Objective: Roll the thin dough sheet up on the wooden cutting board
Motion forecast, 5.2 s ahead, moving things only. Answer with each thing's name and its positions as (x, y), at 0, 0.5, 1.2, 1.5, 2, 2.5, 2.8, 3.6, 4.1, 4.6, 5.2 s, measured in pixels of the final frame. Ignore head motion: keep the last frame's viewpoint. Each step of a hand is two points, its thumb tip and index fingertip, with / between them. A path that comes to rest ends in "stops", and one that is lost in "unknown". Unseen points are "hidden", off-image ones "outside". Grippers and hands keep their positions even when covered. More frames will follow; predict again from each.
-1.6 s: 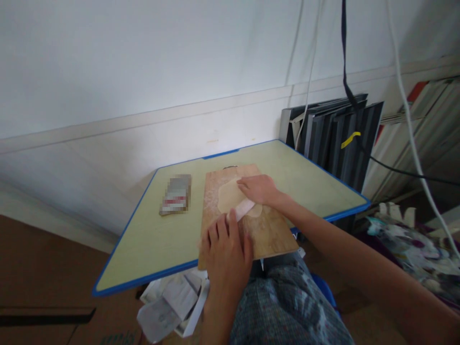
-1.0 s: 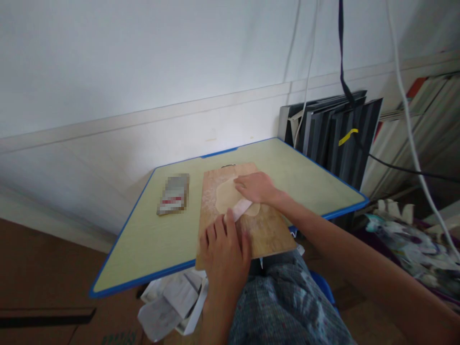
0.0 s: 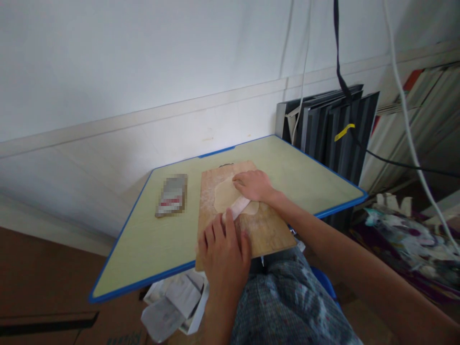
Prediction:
right hand: (235, 182)/(234, 182) (237, 181)/(237, 184) (239, 181)/(240, 186) (240, 181)/(241, 186) (241, 181)/(241, 186) (241, 181)/(241, 186) (241, 181)/(241, 186) (252, 190)/(250, 191) (239, 183)/(235, 180) (252, 191)/(246, 188) (239, 184)/(236, 184)

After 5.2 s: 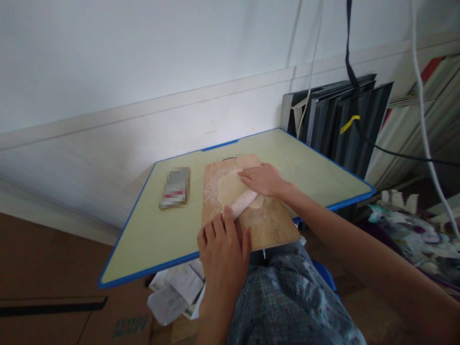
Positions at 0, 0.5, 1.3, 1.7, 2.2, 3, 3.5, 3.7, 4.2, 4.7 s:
right hand: (242, 178)/(239, 178) (244, 179)/(240, 180) (233, 176)/(231, 175) (237, 176)/(236, 177) (241, 175)/(244, 181) (231, 178)/(231, 177) (236, 178)/(235, 179) stops

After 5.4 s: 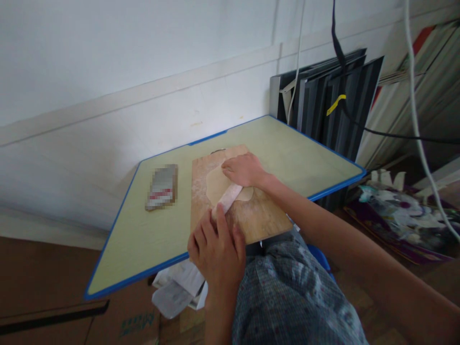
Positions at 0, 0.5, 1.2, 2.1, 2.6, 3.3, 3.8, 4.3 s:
right hand: (225, 169)/(225, 170) (227, 168)/(227, 171) (227, 168)/(228, 172) (228, 168)/(228, 171) (228, 168)/(228, 171) (238, 174)/(234, 173) (229, 172)/(224, 166) (229, 173)/(224, 166)

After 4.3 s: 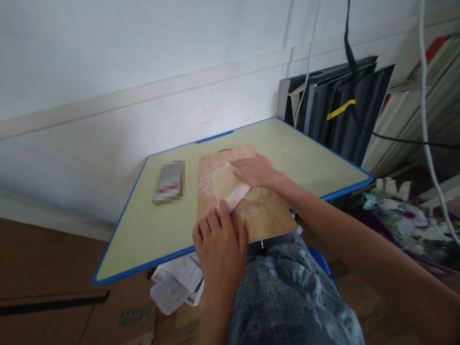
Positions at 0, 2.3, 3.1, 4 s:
left hand: (238, 222)/(222, 203) (233, 183)/(229, 171) unknown
right hand: (235, 171)/(231, 164) (261, 196)/(260, 183) (258, 191)/(257, 180) (256, 189)/(255, 180)

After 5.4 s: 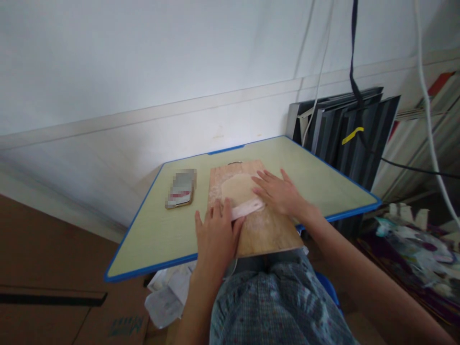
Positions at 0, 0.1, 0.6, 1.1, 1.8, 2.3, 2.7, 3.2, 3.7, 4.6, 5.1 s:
wooden rolling pin: (245, 208) (242, 203) (251, 218) (252, 216) (244, 212) (262, 217) (262, 215) (239, 191) (250, 193) (242, 190) (246, 185)
thin dough sheet: (241, 192) (241, 192) (241, 192) (241, 192) (241, 192) (241, 192) (241, 192) (241, 192) (241, 192) (243, 195) (249, 201)
left hand: (238, 220)/(228, 201) (238, 213)/(227, 199) (247, 239)/(236, 217) (248, 242)/(242, 217) (242, 239)/(240, 216) (261, 253)/(266, 221) (245, 251)/(260, 220) (240, 214)/(236, 193) (252, 220)/(251, 200) (233, 174)/(230, 174) (231, 190)/(226, 181)
right hand: (254, 191)/(251, 180) (247, 181)/(246, 173) (253, 193)/(248, 185) (248, 190)/(244, 186) (224, 184)/(225, 182) (259, 191)/(251, 186) (263, 189)/(255, 184) (230, 171)/(228, 171) (253, 173)/(251, 176) (272, 165)/(266, 175) (274, 165)/(268, 174)

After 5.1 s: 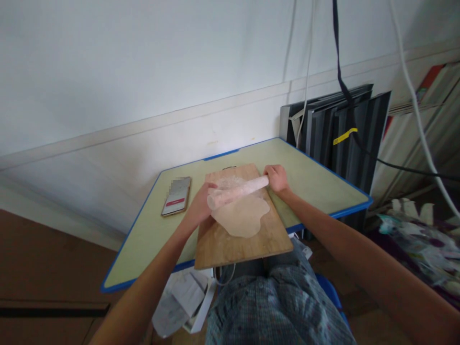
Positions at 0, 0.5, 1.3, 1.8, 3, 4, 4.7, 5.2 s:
wooden rolling pin: (240, 191) (242, 212) (234, 220) (239, 219) (229, 219) (226, 218) (226, 220) (227, 222)
thin dough sheet: (239, 208) (242, 224) stops
left hand: (224, 197)/(219, 188) (215, 224)/(216, 217) (227, 245)/(223, 249) (230, 240)/(226, 240) (225, 237)/(220, 238) (224, 238)/(217, 240) (223, 242)/(217, 245) (223, 241)/(218, 246)
right hand: (267, 169)/(262, 178) (260, 173)/(260, 185) (232, 187)/(234, 188) (235, 190)/(231, 182) (223, 189)/(222, 187) stops

